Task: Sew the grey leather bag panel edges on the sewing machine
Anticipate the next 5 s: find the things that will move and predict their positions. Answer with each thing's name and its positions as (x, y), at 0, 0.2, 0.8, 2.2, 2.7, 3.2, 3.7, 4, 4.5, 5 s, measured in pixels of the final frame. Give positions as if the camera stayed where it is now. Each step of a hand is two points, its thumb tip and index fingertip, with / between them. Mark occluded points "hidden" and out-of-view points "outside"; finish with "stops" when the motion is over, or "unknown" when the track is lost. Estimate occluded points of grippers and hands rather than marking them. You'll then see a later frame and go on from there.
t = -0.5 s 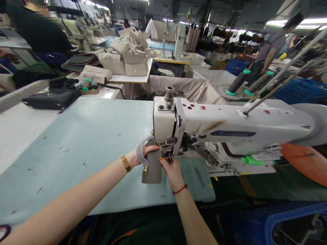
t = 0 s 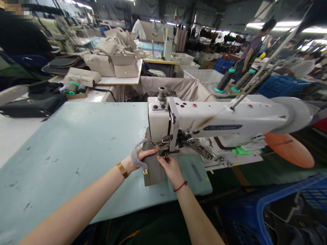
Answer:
grey leather bag panel with handle: (152, 161) (153, 160) (153, 157) (155, 157) (155, 159) (155, 156) (155, 154) (153, 153) (149, 153) (150, 153)
small dark thread snips: (167, 159) (167, 161) (166, 158) (181, 157) (181, 156) (181, 157) (173, 162) (171, 162) (170, 165) (172, 171)
right hand: (159, 157)/(159, 164) (160, 159)/(157, 164) (159, 157)/(158, 161) (172, 156)/(171, 162) (173, 156)/(177, 162) (172, 156)/(175, 163) (166, 160)/(167, 167) (162, 160)/(163, 166) (161, 163)/(163, 173) (162, 169)/(162, 173)

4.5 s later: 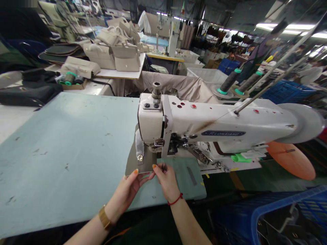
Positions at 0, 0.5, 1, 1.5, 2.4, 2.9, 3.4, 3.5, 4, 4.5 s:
grey leather bag panel with handle: (143, 152) (144, 153) (143, 153) (142, 153) (142, 150) (141, 142) (139, 142) (138, 141) (136, 146) (132, 154)
small dark thread snips: (163, 167) (165, 174) (164, 169) (162, 165) (164, 165) (163, 165) (163, 165) (162, 169) (164, 174) (164, 172)
left hand: (139, 166)/(145, 164) (149, 166)/(143, 180) (150, 166)/(145, 178) (151, 167)/(152, 174) (151, 165)/(153, 171) unknown
right hand: (154, 165)/(155, 175) (155, 172)/(154, 176) (155, 166)/(154, 176) (155, 165)/(152, 172) (155, 162)/(155, 173) (155, 153)/(153, 162) (155, 162)/(152, 168) (155, 166)/(152, 173) (157, 172)/(154, 178) (157, 172)/(155, 179)

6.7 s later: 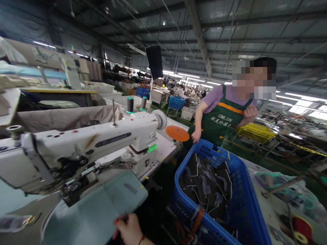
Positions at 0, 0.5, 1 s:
small dark thread snips: (125, 218) (137, 171) (127, 190)
right hand: (116, 220)/(117, 220) (133, 175)/(136, 168) (120, 193)/(120, 189)

